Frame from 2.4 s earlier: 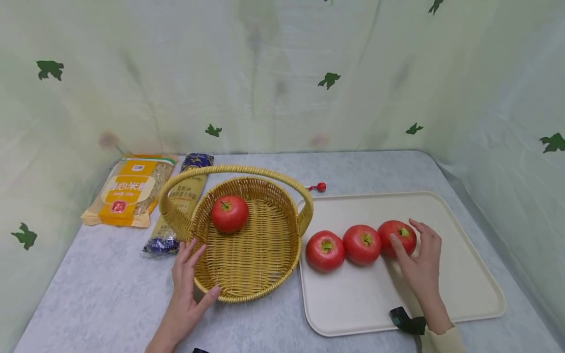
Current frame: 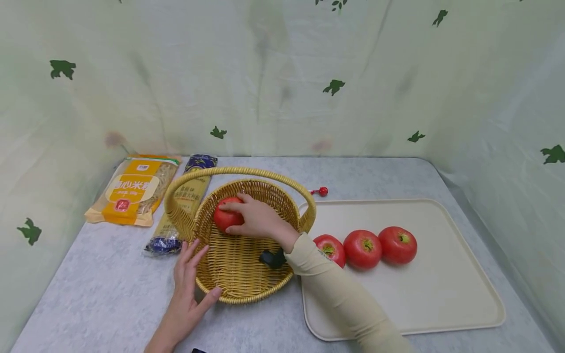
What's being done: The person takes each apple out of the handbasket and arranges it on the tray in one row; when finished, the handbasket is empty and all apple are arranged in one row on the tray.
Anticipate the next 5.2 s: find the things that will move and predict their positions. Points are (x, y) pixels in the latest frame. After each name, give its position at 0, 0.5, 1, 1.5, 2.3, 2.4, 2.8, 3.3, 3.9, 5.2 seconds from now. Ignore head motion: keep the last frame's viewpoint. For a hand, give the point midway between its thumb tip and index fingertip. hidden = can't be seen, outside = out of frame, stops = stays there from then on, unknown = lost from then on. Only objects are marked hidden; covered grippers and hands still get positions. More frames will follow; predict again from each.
red apple: (230, 215) (230, 215) (231, 218) (233, 222) (236, 225) (237, 224) (239, 224) (241, 226) (246, 226) (310, 235)
right hand: (215, 218) (214, 221) (214, 222) (215, 224) (220, 226) (221, 226) (222, 226) (225, 225) (231, 225) (300, 236)

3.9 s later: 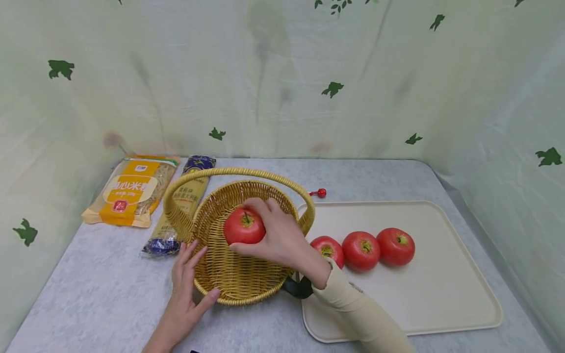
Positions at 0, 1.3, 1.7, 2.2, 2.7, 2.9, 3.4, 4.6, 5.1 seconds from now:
red apple: (245, 227) (309, 236) (337, 235) (381, 229) (415, 228) (424, 229) (436, 234) (432, 244) (430, 242)
right hand: (229, 226) (299, 237) (328, 236) (378, 228) (412, 224) (422, 226) (435, 230) (428, 237) (426, 235)

